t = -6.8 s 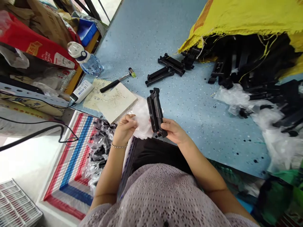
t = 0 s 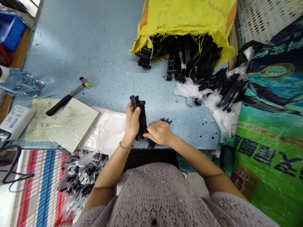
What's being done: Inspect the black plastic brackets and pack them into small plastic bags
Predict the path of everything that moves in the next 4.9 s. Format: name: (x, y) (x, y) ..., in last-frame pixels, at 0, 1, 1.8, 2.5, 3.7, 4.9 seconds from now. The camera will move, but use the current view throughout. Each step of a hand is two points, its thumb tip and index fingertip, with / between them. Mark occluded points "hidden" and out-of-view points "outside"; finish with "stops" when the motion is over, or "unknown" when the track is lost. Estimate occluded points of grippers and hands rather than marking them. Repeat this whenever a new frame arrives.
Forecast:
black plastic bracket: (139, 117) (162, 135) stops
black plastic bracket: (170, 68) (146, 121) (151, 129) (158, 126) stops
black plastic bracket: hidden hidden hidden hidden (133, 115) (134, 123)
left hand: (137, 108)/(136, 102) (147, 112)/(148, 113) (149, 122)/(141, 109) (145, 111)/(143, 102) (138, 113)/(139, 112) (128, 113)/(140, 117)
right hand: (143, 132)/(151, 134) (150, 95)/(152, 105) (180, 72)/(177, 72) (173, 74)/(184, 63) (141, 114)/(145, 120) (142, 137)/(143, 135)

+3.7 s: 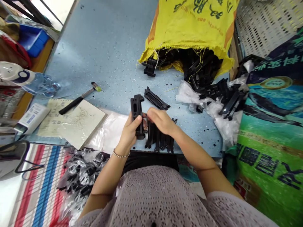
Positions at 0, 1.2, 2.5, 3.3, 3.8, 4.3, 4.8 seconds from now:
black plastic bracket: (169, 140) (169, 140) (169, 140) (169, 140) (169, 140) (177, 128) (179, 128)
black plastic bracket: (138, 115) (139, 123) (132, 122) (142, 124) (149, 125) stops
black plastic bracket: (156, 99) (156, 99) (156, 99) (147, 131) (139, 126) (147, 129) (152, 118)
left hand: (142, 116)/(143, 115) (133, 115)/(144, 119) (135, 123)/(129, 114) (148, 123)/(151, 122) (137, 121)/(140, 122) (146, 120)/(156, 126) (126, 136)/(126, 138)
right hand: (144, 116)/(148, 122) (144, 137)/(146, 136) (141, 132)/(145, 140) (148, 116)/(152, 113) (148, 143)/(152, 145) (175, 125)/(171, 113) (157, 129)/(153, 125)

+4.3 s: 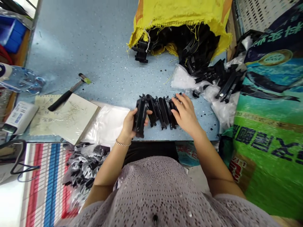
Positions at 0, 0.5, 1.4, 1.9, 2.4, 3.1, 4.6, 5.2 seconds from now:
black plastic bracket: (153, 110) (153, 110) (153, 110) (153, 110) (153, 110) (153, 110) (153, 110) (139, 102)
black plastic bracket: (142, 111) (142, 111) (142, 111) (142, 111) (140, 108) (110, 117) hidden hidden
black plastic bracket: (141, 116) (146, 104) (123, 133) (86, 158) hidden hidden hidden hidden
small clear plastic bag: hidden (115, 118) (107, 132) (93, 151) hidden hidden hidden hidden
left hand: (140, 108)/(151, 114) (121, 126)/(122, 128) (106, 133)/(105, 118) (92, 180)/(97, 165) (100, 162)/(97, 168) (117, 127)/(117, 128) unknown
right hand: (171, 111)/(166, 98) (152, 116)/(148, 113) (135, 134)/(134, 143) (133, 139)/(123, 142) (147, 104)/(143, 98) (124, 133)/(121, 128) (152, 121)/(136, 119) (147, 112)/(147, 104)

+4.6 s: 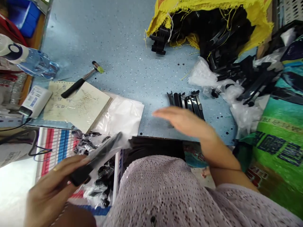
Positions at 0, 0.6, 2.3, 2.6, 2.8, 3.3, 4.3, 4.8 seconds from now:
black plastic bracket: (197, 105) (197, 105) (197, 105) (197, 105) (197, 105) (197, 105) (197, 105) (200, 116)
black plastic bracket: (188, 104) (188, 104) (188, 104) (190, 113) (182, 108) (179, 108) (133, 113) (86, 172)
black plastic bracket: (176, 102) (156, 97) (84, 166) hidden hidden hidden hidden hidden
small clear plastic bag: (124, 117) (124, 117) (91, 162) hidden hidden hidden hidden hidden
small clear plastic bag: hidden hidden (125, 117) (125, 117) (125, 117) (128, 116) (133, 112) (91, 170)
right hand: (167, 119)/(151, 115) (161, 109)/(162, 100) (174, 116)/(162, 112) (191, 106)/(191, 102) (177, 116)/(182, 110) (178, 122)/(177, 113) (141, 125)/(140, 113) (198, 114)/(186, 104)

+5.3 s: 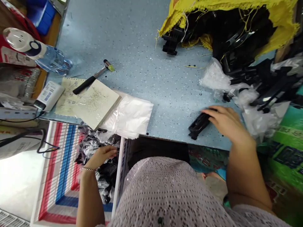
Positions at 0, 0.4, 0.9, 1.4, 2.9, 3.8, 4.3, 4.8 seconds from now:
black plastic bracket: (201, 123) (178, 109) (153, 106) (144, 132) hidden hidden hidden hidden
small clear plastic bag: (133, 116) (135, 114) (132, 117) (127, 123) (97, 144) hidden hidden hidden
bunch of black plastic brackets: hidden hidden hidden hidden hidden (189, 31) (177, 37) (148, 67)
bunch of black plastic brackets: hidden hidden hidden hidden hidden (231, 55) (217, 58) (224, 75)
left hand: (118, 148)/(119, 147) (140, 118)/(140, 120) (125, 122)/(132, 115) (123, 125)/(125, 108) (100, 137)/(99, 137) (203, 27)/(194, 12) (177, 51)/(170, 43) (170, 84)/(170, 64)
right hand: (210, 117)/(202, 111) (183, 114)/(179, 113) (153, 118)/(150, 120) (149, 133)/(146, 137) (148, 125)/(147, 123) (241, 18)/(253, 15) (200, 46)/(214, 33) (204, 90)/(209, 73)

